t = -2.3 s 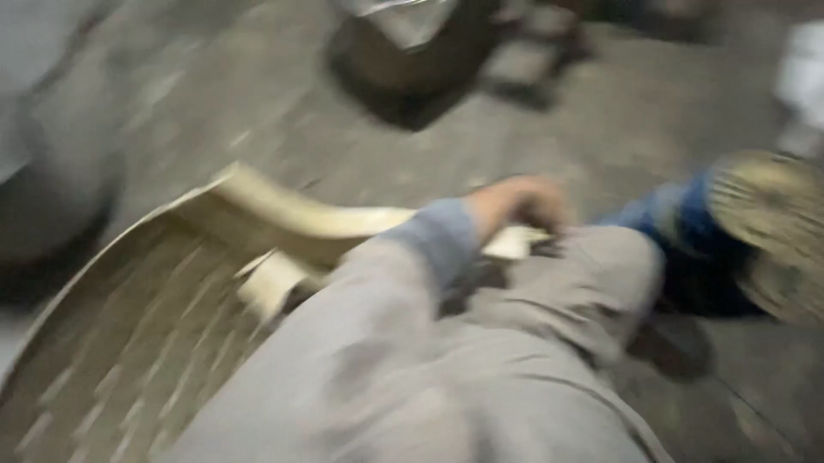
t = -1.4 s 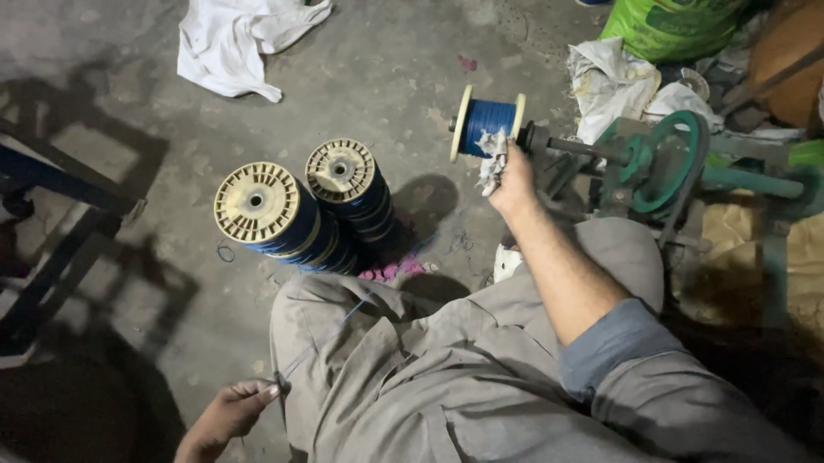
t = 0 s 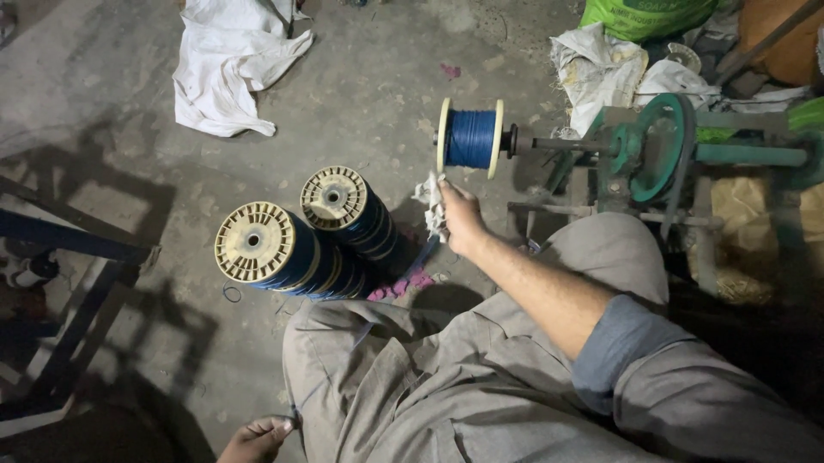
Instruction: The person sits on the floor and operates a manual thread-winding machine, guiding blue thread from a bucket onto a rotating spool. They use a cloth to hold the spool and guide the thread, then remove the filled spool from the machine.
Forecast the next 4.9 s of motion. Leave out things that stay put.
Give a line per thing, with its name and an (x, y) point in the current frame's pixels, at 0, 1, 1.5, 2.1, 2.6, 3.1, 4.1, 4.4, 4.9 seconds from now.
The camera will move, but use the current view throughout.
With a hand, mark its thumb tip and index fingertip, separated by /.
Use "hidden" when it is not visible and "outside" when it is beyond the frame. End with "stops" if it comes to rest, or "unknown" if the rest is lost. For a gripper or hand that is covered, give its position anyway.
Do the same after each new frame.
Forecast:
small white cloth rag: (433, 206) (464, 175) (472, 172) (469, 174) (470, 169) (445, 192) (454, 184) (442, 191) (425, 210)
blue thread strand: (364, 331) (378, 314) (378, 311) (374, 308) (370, 319) (373, 309) (372, 311) stops
left hand: (288, 419)/(293, 424) (288, 422)/(285, 432) (290, 423)/(293, 425) (290, 421)/(287, 434) (288, 419)/(275, 441) (285, 417)/(288, 418) (287, 416)/(280, 430) (288, 415)/(287, 425) (294, 414)/(293, 424)
right hand: (443, 181)/(433, 180) (474, 151)/(463, 159) (481, 149)/(470, 157) (467, 147)/(474, 160) (473, 148)/(469, 149) (454, 166)/(442, 169) (459, 158)/(458, 167) (452, 165)/(444, 171) (434, 188)/(424, 186)

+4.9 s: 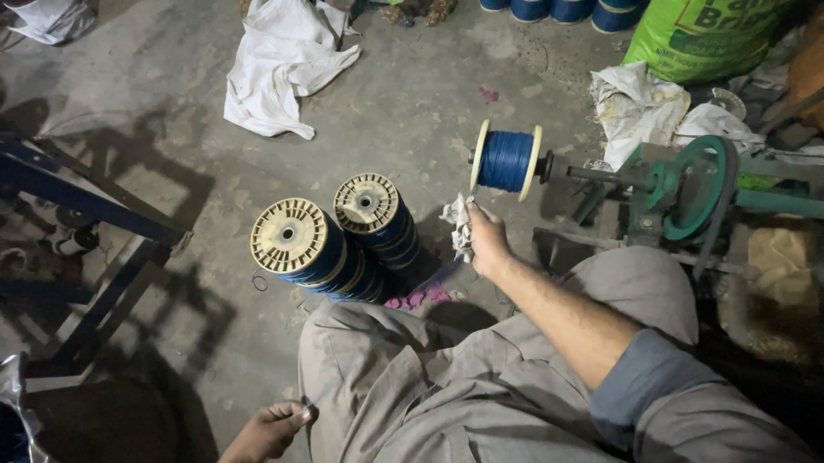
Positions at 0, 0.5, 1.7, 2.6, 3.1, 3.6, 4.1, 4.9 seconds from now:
small white cloth rag: (458, 225) (476, 211) (468, 218) (485, 206) (489, 202) (496, 195) (503, 194) (492, 201)
blue thread strand: (393, 322) (390, 327) (385, 324) (401, 311) (399, 313) (404, 309) (403, 314) (394, 321)
left hand: (307, 410)/(305, 420) (300, 411)/(296, 422) (296, 409)/(299, 419) (308, 411)/(298, 425) (305, 412)/(284, 432) (306, 412)/(298, 424) (301, 412)/(292, 428) (302, 414)/(292, 428)
right hand: (471, 205)/(460, 203) (488, 189)/(478, 194) (480, 197)/(471, 192) (483, 183)/(485, 193) (492, 177)/(488, 183) (502, 171)/(494, 173) (512, 171)/(506, 180) (504, 178)/(493, 183)

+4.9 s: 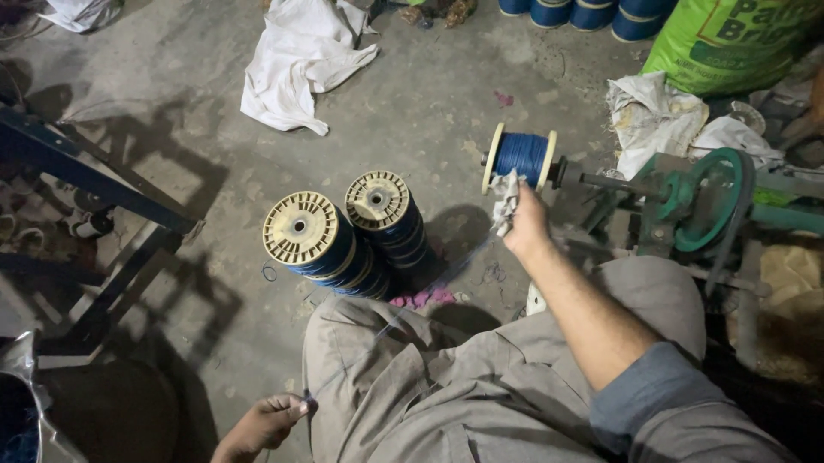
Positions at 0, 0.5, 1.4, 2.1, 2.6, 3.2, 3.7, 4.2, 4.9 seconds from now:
small white cloth rag: (505, 202) (479, 219) (495, 205) (512, 194) (519, 194) (520, 192) (501, 202) (485, 217) (497, 203)
right hand: (518, 180)/(507, 184) (491, 197)/(482, 197) (502, 180)/(497, 186) (522, 170)/(515, 176) (535, 170)/(522, 176) (536, 173)/(520, 175) (514, 179)/(506, 181) (497, 191)/(487, 190) (499, 179)/(488, 180)

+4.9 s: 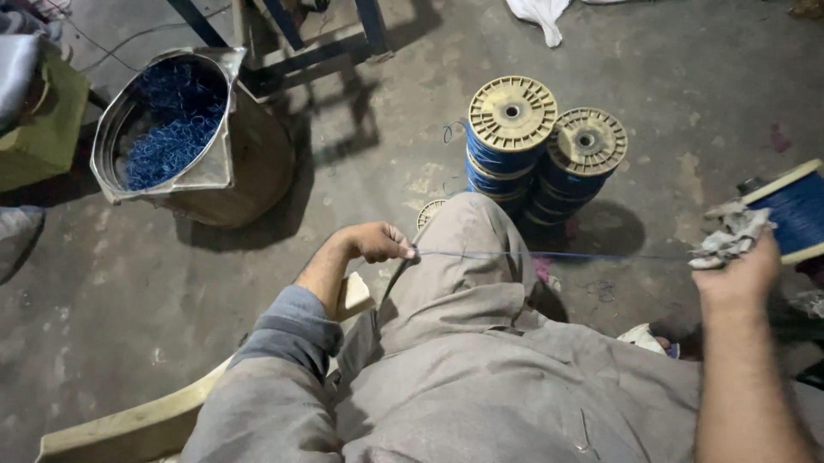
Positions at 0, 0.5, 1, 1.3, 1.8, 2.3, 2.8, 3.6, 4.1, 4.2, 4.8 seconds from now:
small white cloth rag: (730, 237) (762, 251) (773, 251) (745, 244) (705, 242) (712, 240) (758, 248) (754, 247) (722, 242) (710, 241) (682, 239)
blue thread strand: (554, 255) (545, 265) (551, 262) (547, 260) (533, 262) (533, 262) (547, 262) (546, 262) (538, 257) (535, 258) (526, 260)
right hand: (762, 217)/(747, 208) (802, 239)/(790, 239) (817, 240)/(796, 228) (786, 233)/(767, 228) (747, 231)/(730, 223) (753, 230)/(738, 224) (800, 238)/(783, 234) (797, 238)/(779, 232) (762, 232)/(747, 226) (752, 232)/(736, 227) (721, 231)/(710, 218)

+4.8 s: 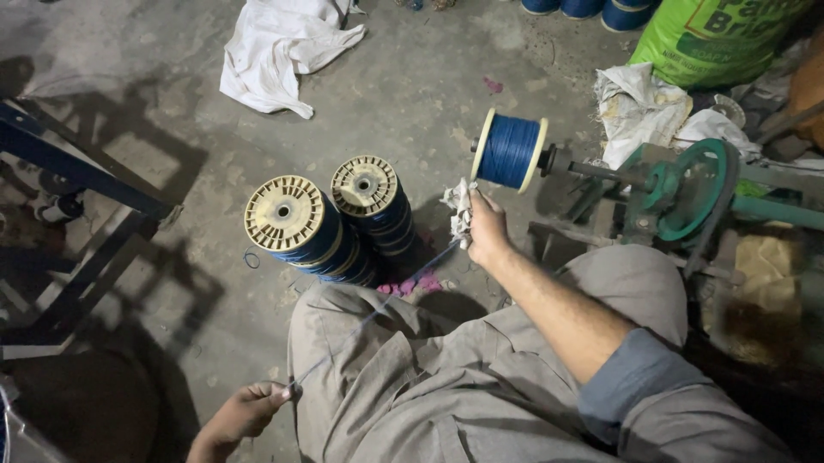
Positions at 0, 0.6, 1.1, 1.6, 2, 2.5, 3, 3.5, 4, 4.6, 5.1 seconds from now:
small white cloth rag: (458, 211) (478, 198) (493, 189) (507, 182) (506, 183) (478, 197) (461, 210) (477, 198) (496, 187) (500, 184) (481, 195)
blue thread strand: (379, 310) (385, 305) (389, 301) (394, 298) (401, 300) (384, 299) (381, 311) (381, 301) (392, 298) (396, 301) (387, 299)
right hand: (472, 190)/(462, 185) (492, 175)/(480, 174) (507, 166)/(497, 170) (525, 160)/(507, 163) (519, 159)/(510, 167) (491, 175)/(484, 176) (473, 189)/(462, 186) (490, 175)/(482, 175) (511, 164)/(500, 165) (515, 161)/(503, 166) (494, 173)/(485, 170)

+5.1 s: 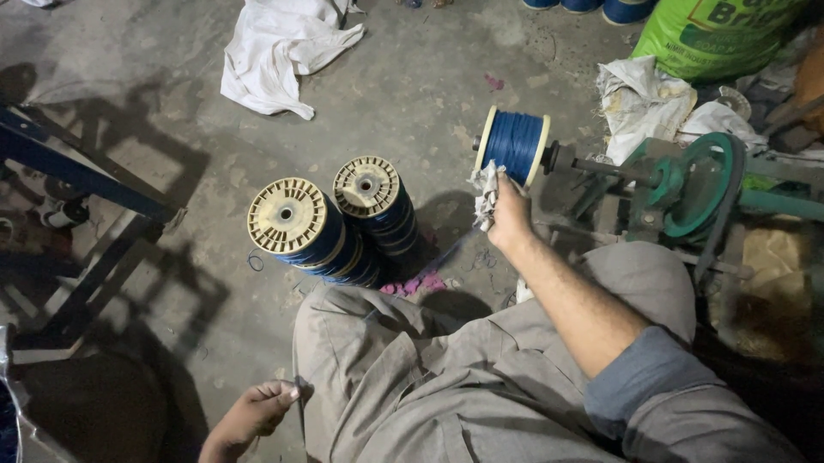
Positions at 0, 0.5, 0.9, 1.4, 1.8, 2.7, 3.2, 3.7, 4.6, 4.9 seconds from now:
small white cloth rag: (485, 194) (470, 207) (461, 213) (483, 195) (497, 184) (505, 182) (491, 189) (474, 202) (490, 190) (500, 183)
blue thread strand: (393, 301) (385, 311) (425, 315) (427, 306) (427, 305) (407, 302) (405, 305) (393, 308) (400, 302) (406, 300)
left hand: (296, 391)/(289, 406) (293, 393)/(293, 404) (292, 394)/(292, 406) (366, 412)/(376, 369) (371, 422)/(384, 415) (318, 385)/(307, 415) (314, 385)/(304, 402) stops
right hand: (498, 172)/(489, 170) (482, 185)/(470, 186) (473, 194)/(465, 189) (495, 174)/(483, 175) (512, 163)/(500, 166) (521, 159)/(508, 164) (505, 167)/(497, 168) (487, 179)/(478, 176) (505, 166)/(496, 168) (514, 160)/(503, 165)

